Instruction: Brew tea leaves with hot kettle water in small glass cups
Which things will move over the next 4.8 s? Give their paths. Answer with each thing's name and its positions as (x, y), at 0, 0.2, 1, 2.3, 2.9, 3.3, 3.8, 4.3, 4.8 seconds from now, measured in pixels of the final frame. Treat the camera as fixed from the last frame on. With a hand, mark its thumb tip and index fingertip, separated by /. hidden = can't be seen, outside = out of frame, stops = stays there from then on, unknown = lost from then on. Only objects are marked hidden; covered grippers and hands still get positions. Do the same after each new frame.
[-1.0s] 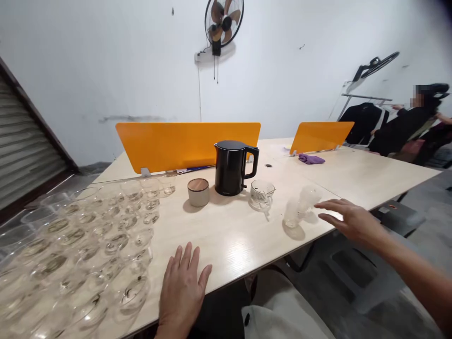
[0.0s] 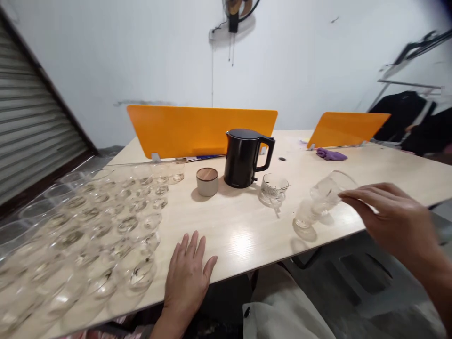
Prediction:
small clear cup: (336, 187) (274, 195) (213, 215) stops
beige ceramic tea canister: (207, 185) (207, 185) (207, 185) (206, 182) (237, 174) (231, 246) (215, 247) stops
round wooden lid: (207, 173) (207, 173) (207, 173) (206, 171) (241, 164) (234, 236) (217, 241) stops
left hand: (211, 255)/(205, 239) (211, 253)/(204, 237) (211, 252)/(205, 235) (214, 251)/(206, 233) (212, 251)/(203, 232) (223, 267)/(206, 231) (229, 260)/(208, 224) (223, 257)/(208, 225) (225, 257)/(206, 226)
right hand: (345, 200)/(332, 196) (289, 208)/(279, 207) (218, 217)/(219, 222) (200, 181)/(208, 161) (232, 178)/(242, 148) (228, 251)/(230, 211) (210, 260)/(213, 215) (207, 253)/(208, 219) (209, 246)/(209, 218)

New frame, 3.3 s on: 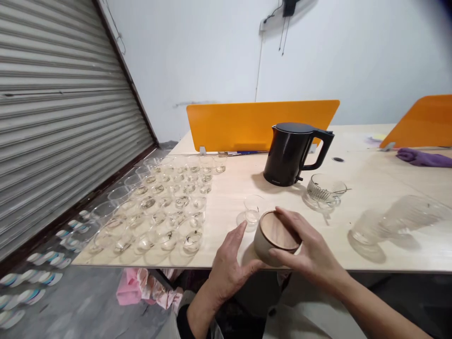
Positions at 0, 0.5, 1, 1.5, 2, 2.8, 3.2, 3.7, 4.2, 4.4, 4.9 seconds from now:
beige ceramic tea canister: (272, 242) (255, 240) (252, 236) (253, 239) (259, 240) stops
round wooden lid: (279, 231) (260, 232) (257, 231) (261, 230) (303, 230) stops
long gold spoon: (333, 192) (333, 192) (333, 192) (333, 192) (333, 192) (331, 191) (313, 204) (276, 230) (276, 229) (276, 225) (272, 226)
left hand: (263, 260)/(247, 222) (269, 255)/(249, 216) (263, 251)/(248, 217) (263, 251)/(246, 218) (267, 259)/(249, 220) (266, 258)/(248, 220) (268, 259)/(247, 219) stops
right hand: (270, 245)/(274, 207) (250, 249)/(256, 207) (248, 242)/(251, 211) (251, 235)/(251, 210) (294, 232)/(300, 210) (342, 187)/(342, 190) unknown

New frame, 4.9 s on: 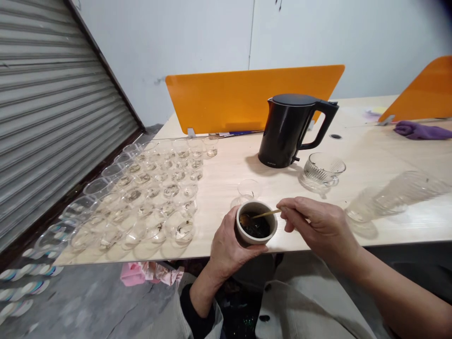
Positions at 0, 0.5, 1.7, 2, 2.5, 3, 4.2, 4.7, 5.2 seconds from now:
beige ceramic tea canister: (255, 225) (256, 225) (255, 225) (256, 224) (256, 224) (257, 223) (256, 225) (261, 226) (270, 231)
round wooden lid: (299, 215) (299, 215) (299, 215) (299, 215) (299, 215) (299, 215) (299, 215) (299, 212) (277, 226)
long gold spoon: (268, 213) (270, 210) (275, 209) (280, 189) (268, 191) (270, 188) (331, 171) stops
left hand: (264, 246)/(242, 206) (264, 246)/(241, 205) (266, 246)/(243, 205) (266, 246)/(243, 204) (267, 246)/(243, 204) (266, 246)/(243, 205) (264, 245)/(243, 205) (272, 248)/(245, 208) (290, 249)/(258, 211)
right hand: (285, 207)/(277, 211) (298, 197)/(294, 203) (305, 198)/(301, 200) (318, 182)/(314, 182) (296, 198)/(283, 192) (298, 199)/(284, 192) (340, 185)/(350, 168) (293, 212)/(292, 195) (275, 231)/(267, 201)

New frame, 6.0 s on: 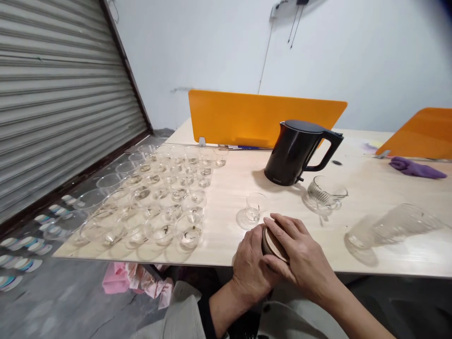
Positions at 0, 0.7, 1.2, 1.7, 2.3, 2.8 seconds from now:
beige ceramic tea canister: (270, 245) (280, 175) (250, 176) stops
round wooden lid: (276, 241) (286, 163) (251, 163) stops
left hand: (278, 252)/(267, 226) (251, 242)/(251, 227) (251, 243)/(252, 227) stops
right hand: (264, 251)/(262, 219) (275, 169)/(277, 153) (244, 172)/(241, 160) (243, 176)/(239, 161) (276, 148)/(279, 132) (326, 139)/(325, 144)

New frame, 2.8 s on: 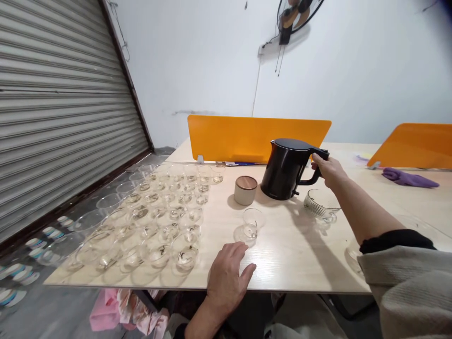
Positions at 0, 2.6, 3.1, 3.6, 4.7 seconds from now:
black electric kettle: (286, 169) (336, 245) (331, 242) (326, 232) (282, 170)
left hand: (249, 263)/(250, 248) (297, 250)/(298, 231) (298, 247)/(295, 227) (302, 251)/(285, 220) (252, 263)/(255, 252)
right hand: (312, 154)/(313, 159) (299, 187)/(308, 182) (304, 188)/(315, 183) (359, 193)/(387, 207) (304, 155)/(310, 155)

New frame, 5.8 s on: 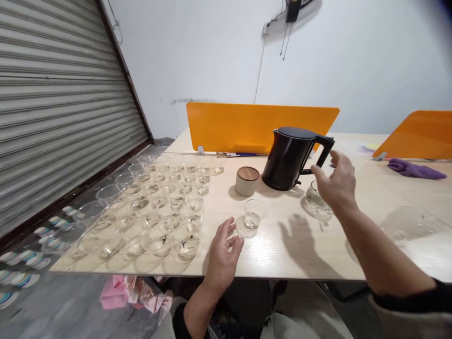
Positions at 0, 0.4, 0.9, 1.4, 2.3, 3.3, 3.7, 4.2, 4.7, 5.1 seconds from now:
left hand: (241, 235)/(236, 219) (244, 231)/(238, 209) (247, 236)/(245, 214) (243, 235)/(240, 213) (240, 229)/(232, 214) stops
right hand: (312, 166)/(325, 152) (269, 220)/(268, 201) (259, 228)/(256, 207) (266, 226)/(264, 206) (271, 225)/(274, 210) stops

